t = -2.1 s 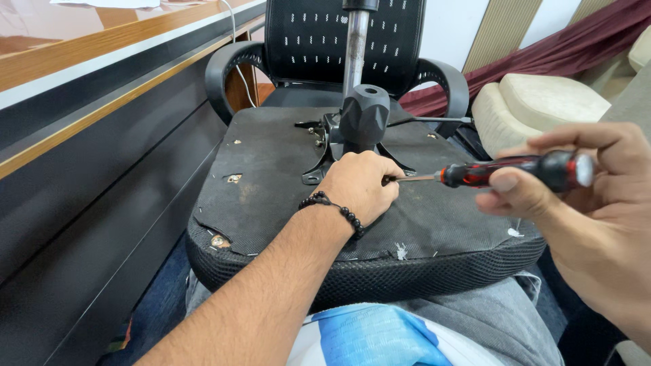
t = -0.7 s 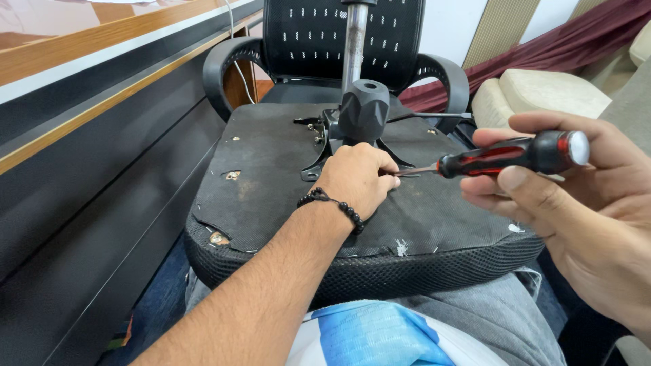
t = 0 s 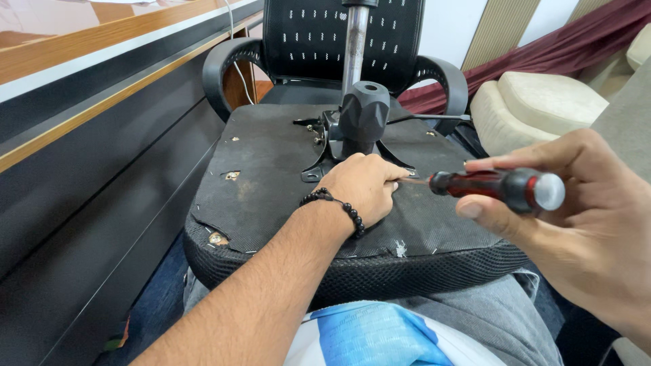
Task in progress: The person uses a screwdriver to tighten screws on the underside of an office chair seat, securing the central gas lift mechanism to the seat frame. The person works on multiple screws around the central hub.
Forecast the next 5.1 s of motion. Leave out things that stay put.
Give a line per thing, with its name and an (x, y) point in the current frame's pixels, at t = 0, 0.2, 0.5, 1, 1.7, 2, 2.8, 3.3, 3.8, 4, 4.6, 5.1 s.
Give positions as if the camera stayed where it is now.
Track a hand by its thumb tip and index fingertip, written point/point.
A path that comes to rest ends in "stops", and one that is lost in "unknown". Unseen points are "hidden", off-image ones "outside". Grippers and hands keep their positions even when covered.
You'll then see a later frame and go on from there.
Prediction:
red and black screwdriver: (478, 185) (488, 181) (479, 181) (488, 179) (486, 166) (489, 173) (480, 163) (480, 171) (483, 169) (487, 163) (484, 164) (488, 168)
left hand: (393, 182)/(411, 177) (396, 184)/(406, 183) (399, 185)/(399, 181) (394, 178)/(397, 174) (400, 185)/(398, 180) (399, 183)/(398, 177) (395, 184)/(399, 178) (397, 185)/(394, 168) (398, 174)/(402, 168) (401, 174)/(403, 168) (400, 182)/(403, 175) (395, 182)/(403, 174)
right hand: (477, 202)/(503, 168) (497, 178)/(517, 149) (500, 201)/(502, 163) (518, 198)/(512, 154) (509, 165)/(538, 137) (515, 172)/(533, 123) (501, 159)/(507, 131) (500, 179)/(507, 134) (513, 183)/(525, 132) (510, 162)/(529, 123) (501, 170)/(521, 138) (506, 169)/(515, 144)

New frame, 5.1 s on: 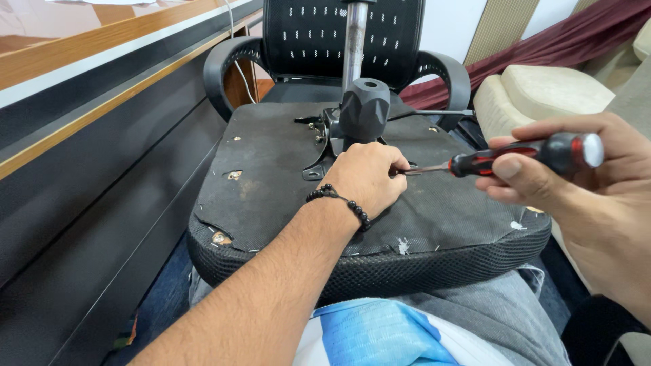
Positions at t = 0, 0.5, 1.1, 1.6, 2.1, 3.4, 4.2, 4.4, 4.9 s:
red and black screwdriver: (493, 162) (496, 156) (495, 154) (440, 173) (517, 143) (513, 132) (507, 133) (502, 139) (487, 118)
left hand: (398, 177)/(406, 169) (400, 177)/(405, 169) (397, 172)/(402, 166) (401, 182)/(405, 178) (378, 165)/(384, 154) (401, 177)/(380, 174) (401, 167)/(397, 149) (420, 175)/(395, 179) (425, 177)/(412, 176)
right hand: (511, 162)/(521, 136) (528, 159)/(548, 103) (538, 154)/(542, 111) (490, 184)/(491, 150) (579, 117)/(580, 109) (537, 120)/(539, 103) (528, 124)/(524, 109) (523, 129)/(518, 115) (497, 103)/(495, 94)

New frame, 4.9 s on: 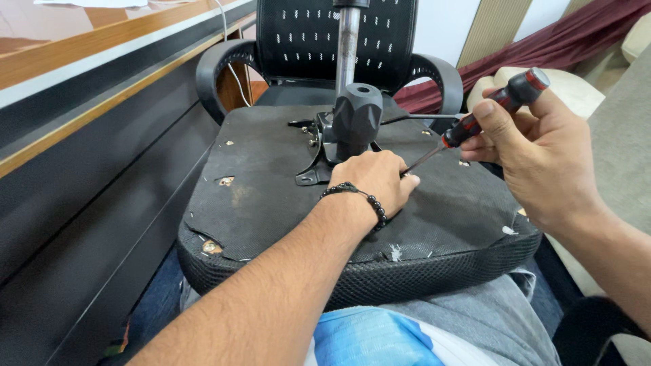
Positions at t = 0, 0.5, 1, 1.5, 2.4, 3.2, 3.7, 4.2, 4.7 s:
red and black screwdriver: (475, 122) (483, 124) (456, 101) (437, 93) (429, 99) (422, 96) (418, 95) (425, 93) (429, 91)
left hand: (415, 180)/(403, 179) (413, 173)/(411, 174) (411, 171)/(402, 170) (410, 171)/(397, 169) (412, 170)/(394, 169) (408, 169)/(393, 167) (408, 173)/(393, 168) (407, 172)/(392, 170) (410, 173)/(392, 164)
right hand: (484, 108)/(483, 98) (493, 111)/(499, 99) (464, 88)/(460, 76) (470, 63)/(426, 91) (466, 53)/(432, 121) (410, 107)/(425, 105) (416, 108)/(427, 98) (424, 101)/(417, 104) (431, 98)/(424, 101)

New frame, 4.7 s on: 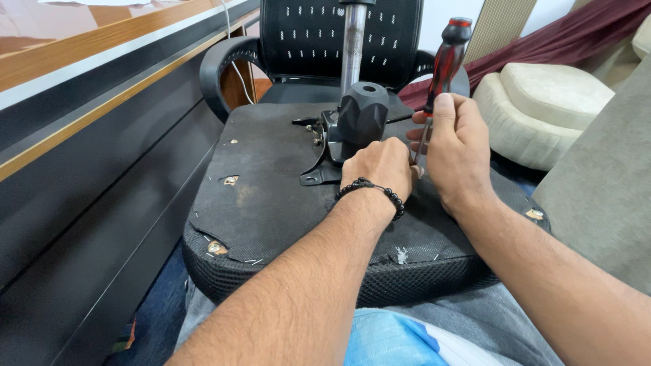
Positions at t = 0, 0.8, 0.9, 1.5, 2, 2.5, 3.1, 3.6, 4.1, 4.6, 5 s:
red and black screwdriver: (437, 89) (423, 93) (420, 93) (422, 93) (430, 93) (418, 94) (431, 90) (433, 91) (430, 91) (431, 89) (418, 92)
right hand: (440, 96)/(432, 99) (408, 110)/(427, 102) (407, 111)/(438, 104) (408, 110)/(433, 107) (411, 109)/(433, 106) (405, 111)/(431, 100) (431, 98)/(426, 100) (439, 98)/(424, 103) (424, 99)/(425, 98) (420, 103)/(434, 106) (409, 108)/(431, 103)

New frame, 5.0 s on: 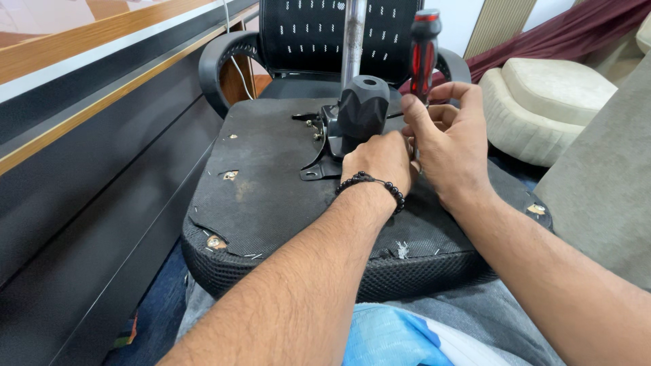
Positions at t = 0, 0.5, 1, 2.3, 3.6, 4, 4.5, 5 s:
red and black screwdriver: (420, 85) (409, 89) (437, 84) (443, 83) (442, 80) (445, 84) (437, 81) (445, 82)
right hand: (410, 102)/(433, 97) (402, 105)/(424, 100) (426, 95)/(427, 94) (452, 93)/(445, 86) (435, 91)/(432, 93) (426, 96)/(447, 96) (421, 96)/(442, 92) (421, 97)/(442, 93)

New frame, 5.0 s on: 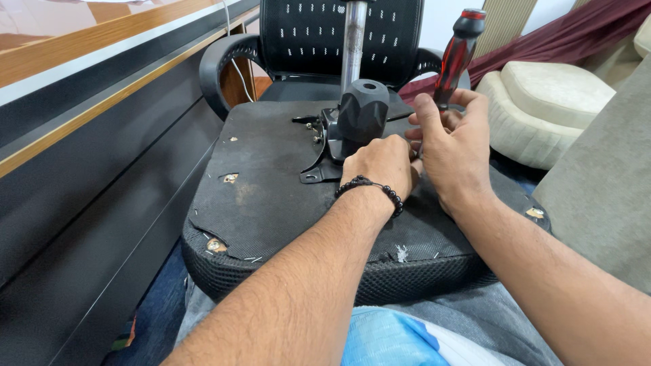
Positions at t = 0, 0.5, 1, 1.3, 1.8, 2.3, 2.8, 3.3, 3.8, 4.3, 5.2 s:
right hand: (422, 101)/(442, 98) (439, 97)/(441, 92) (434, 98)/(429, 97) (451, 94)/(447, 91) (432, 97)/(431, 94) (429, 98)/(433, 101) (435, 100)/(446, 96) (425, 100)/(439, 100) (429, 99)/(445, 94) (446, 100)/(438, 89) (436, 98)/(447, 97)

